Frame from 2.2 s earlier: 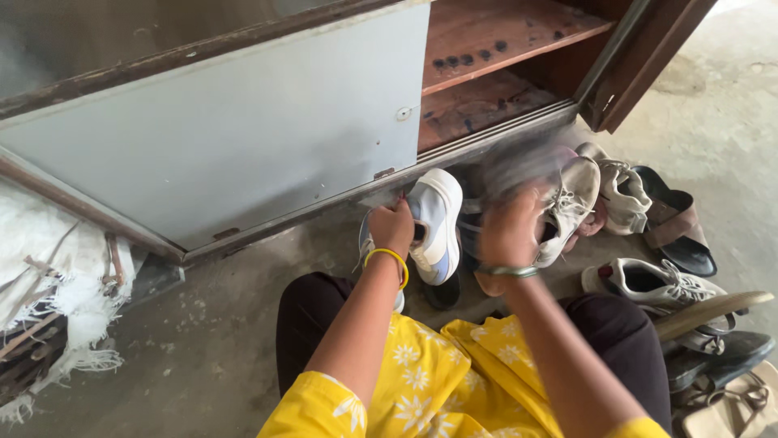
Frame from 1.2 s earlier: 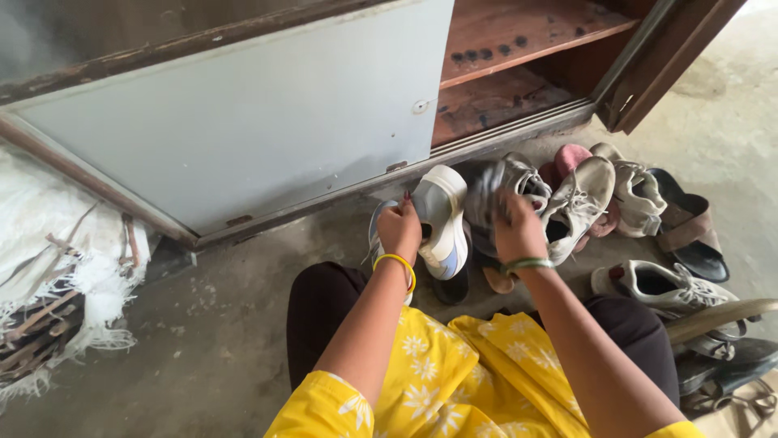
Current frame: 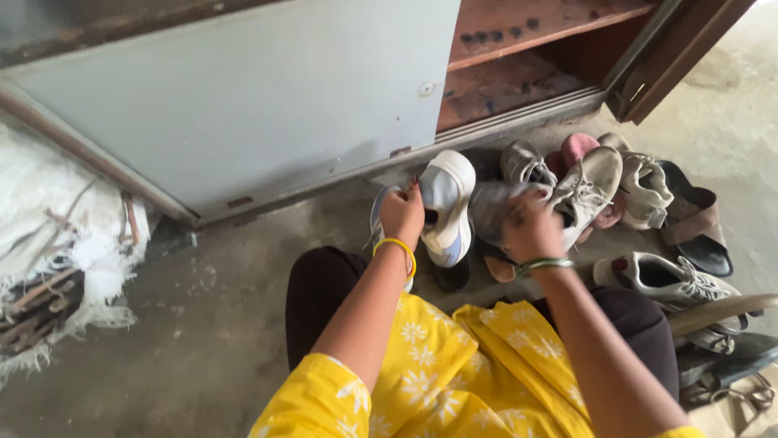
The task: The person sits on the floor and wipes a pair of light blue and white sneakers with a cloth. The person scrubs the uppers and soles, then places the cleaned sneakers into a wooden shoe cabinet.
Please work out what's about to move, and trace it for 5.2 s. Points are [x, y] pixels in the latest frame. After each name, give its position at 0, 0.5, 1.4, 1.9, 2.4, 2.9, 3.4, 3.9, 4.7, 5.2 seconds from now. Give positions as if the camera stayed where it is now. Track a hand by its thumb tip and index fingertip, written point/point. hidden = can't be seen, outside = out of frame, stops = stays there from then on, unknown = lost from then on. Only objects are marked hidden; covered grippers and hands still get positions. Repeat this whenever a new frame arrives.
light blue and white sneaker: [446, 209] [455, 212] [481, 234] [492, 249] [447, 256] [428, 250] [423, 254] [424, 250] [421, 249] [423, 258]
blue-grey checked cloth: [496, 209] [460, 284] [602, 123] [644, 141] [659, 166] [616, 178] [583, 151] [530, 196] [552, 155] [486, 241]
left hand: [415, 184]/[414, 203] [423, 185]/[417, 204] [467, 197]/[464, 213] [493, 211]/[488, 214] [435, 218]/[438, 220] [410, 215]/[413, 215] [401, 218]/[403, 220] [401, 216]/[400, 221] [395, 216]/[398, 217] [413, 225]/[413, 228]
right hand: [513, 222]/[515, 212] [481, 272]/[471, 261] [586, 172]/[590, 148] [616, 178]/[633, 161] [630, 189]/[649, 173] [584, 198]/[596, 190] [565, 188]/[574, 175] [533, 207]/[537, 199] [531, 211]/[536, 184] [490, 253]/[491, 244]

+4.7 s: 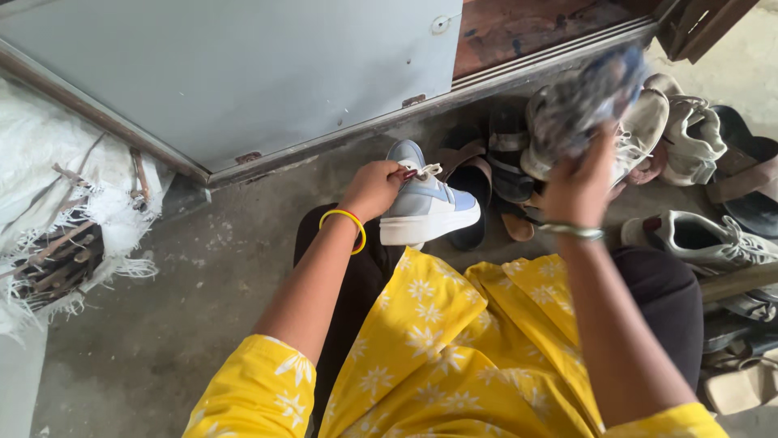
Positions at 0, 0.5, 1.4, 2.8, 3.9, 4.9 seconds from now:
light blue and white sneaker: [428, 211] [429, 221] [438, 219] [502, 200] [510, 198] [489, 240]
blue-grey checked cloth: [586, 102] [503, 203] [479, 228] [519, 199] [549, 210] [510, 219]
left hand: [400, 175]/[404, 175] [419, 185]/[420, 188] [432, 179]/[433, 183] [506, 157]/[499, 165] [514, 161]/[506, 173] [504, 230]/[489, 212]
right hand: [555, 170]/[564, 139] [506, 216]/[509, 206] [477, 223]/[486, 214] [520, 230]/[513, 222] [507, 241]/[502, 236] [507, 233]/[509, 211]

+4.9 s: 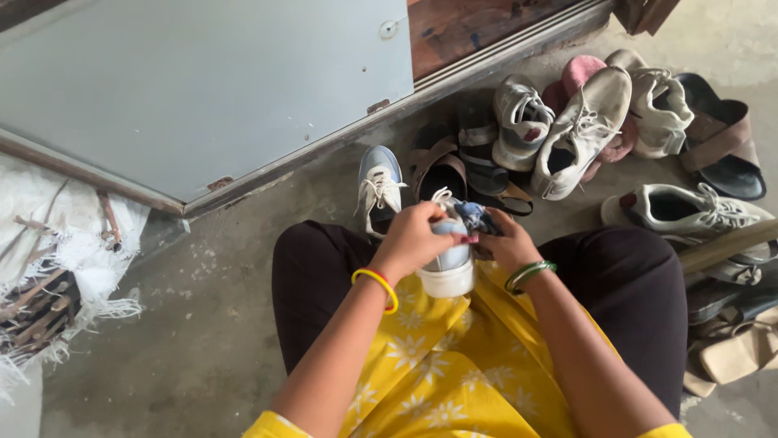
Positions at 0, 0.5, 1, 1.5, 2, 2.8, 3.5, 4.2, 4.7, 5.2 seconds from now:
light blue and white sneaker: [447, 247] [482, 207] [481, 211] [479, 213] [449, 206] [448, 221] [439, 213] [447, 214] [432, 217] [437, 217]
blue-grey checked cloth: [475, 220] [513, 217] [515, 212] [517, 214] [506, 220] [420, 193] [410, 187] [420, 188] [497, 226] [484, 215]
left hand: [460, 236]/[444, 219] [436, 230]/[439, 223] [441, 245]/[442, 220] [463, 196]/[466, 213] [442, 224]/[432, 233] [429, 245]/[425, 236] [424, 240]/[385, 217] [428, 240]/[391, 202] [428, 238]/[389, 203] [435, 249]/[393, 203]
right hand: [474, 235]/[474, 212] [505, 230]/[524, 212] [513, 217]/[529, 202] [514, 222]/[525, 201] [512, 239]/[517, 209] [416, 226]/[401, 198] [423, 209]/[407, 186] [425, 206]/[412, 186] [506, 247]/[497, 213] [472, 247]/[464, 214]

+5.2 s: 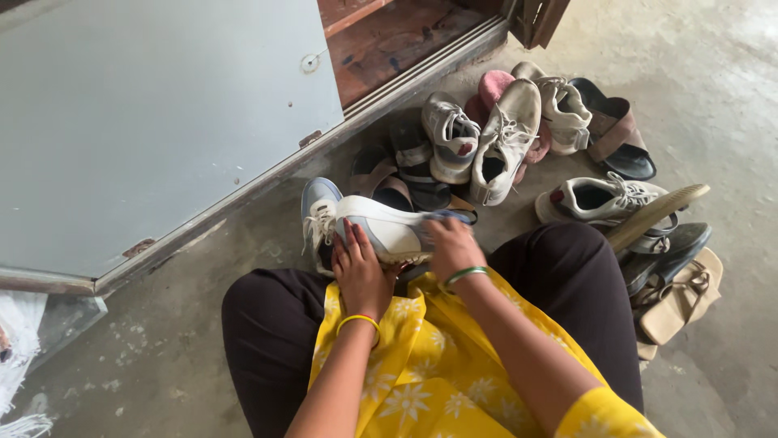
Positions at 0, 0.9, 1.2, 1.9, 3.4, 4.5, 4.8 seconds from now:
light blue and white sneaker: [401, 231] [385, 226] [405, 227] [387, 227] [412, 222] [436, 221] [411, 212]
blue-grey checked cloth: [445, 221] [440, 220] [352, 199] [427, 215] [427, 233] [480, 215] [415, 267]
left hand: [404, 263]/[354, 223] [394, 243]/[346, 223] [391, 252]/[348, 229] [394, 246]/[346, 230] [398, 234]/[393, 238] [413, 219]/[402, 218] [389, 230]/[381, 236]
right hand: [439, 255]/[425, 223] [448, 240]/[437, 213] [358, 230]/[338, 204] [440, 233]/[428, 208] [440, 267]/[425, 234] [477, 233]/[484, 204] [429, 290]/[413, 265]

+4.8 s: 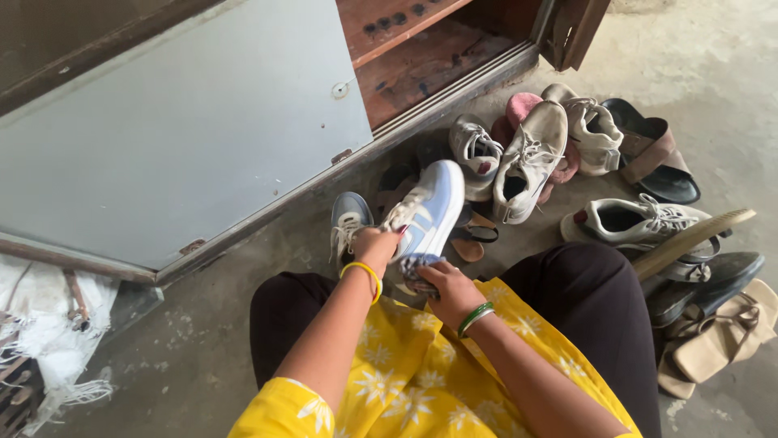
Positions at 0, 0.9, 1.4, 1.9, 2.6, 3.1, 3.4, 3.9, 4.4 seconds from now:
light blue and white sneaker: [423, 218] [410, 217] [414, 220] [417, 218] [427, 226] [399, 202] [385, 199] stops
blue-grey checked cloth: [419, 270] [399, 291] [432, 219] [431, 251] [445, 195] [453, 151] [410, 250] [451, 146] [411, 148]
left hand: [401, 233]/[394, 239] [384, 247]/[377, 247] [385, 263]/[384, 254] [392, 255]/[391, 252] [413, 190]/[418, 189] [368, 177]/[368, 194] [353, 177]/[357, 202] stops
right hand: [432, 294]/[418, 268] [413, 305]/[401, 274] [442, 241]/[433, 218] [449, 265]/[447, 236] [469, 228]/[452, 196] [457, 186]/[468, 152] [419, 255]/[416, 242] [439, 181]/[486, 162] [409, 167]/[424, 152]

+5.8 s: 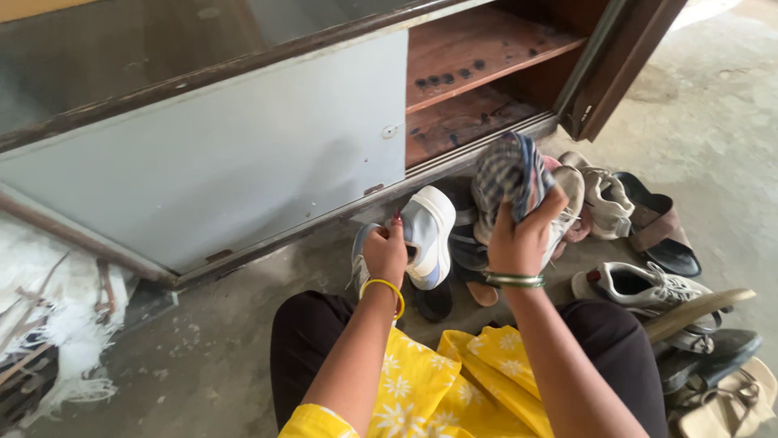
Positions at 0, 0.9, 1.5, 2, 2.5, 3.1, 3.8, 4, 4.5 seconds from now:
light blue and white sneaker: [427, 237] [427, 236] [475, 258] [426, 268] [427, 264] [426, 257] [426, 255] [422, 261] [425, 271]
blue-grey checked cloth: [511, 178] [425, 311] [514, 206] [455, 281] [466, 251] [460, 235] [446, 222] [429, 240] [409, 238]
left hand: [397, 217]/[394, 234] [404, 215]/[402, 238] [461, 234]/[458, 234] [413, 302]/[414, 295] [424, 310]/[415, 298] [425, 291]/[429, 267] [428, 291]/[427, 264] [426, 291]/[425, 263] [418, 293]/[415, 264]
right hand: [502, 213]/[533, 198] [447, 311]/[441, 296] [547, 230]/[552, 215] [454, 296]/[453, 262] [458, 256]/[469, 241] [460, 237]/[465, 220] [448, 230]/[449, 215] [432, 253]/[419, 233] [417, 249]/[406, 237]

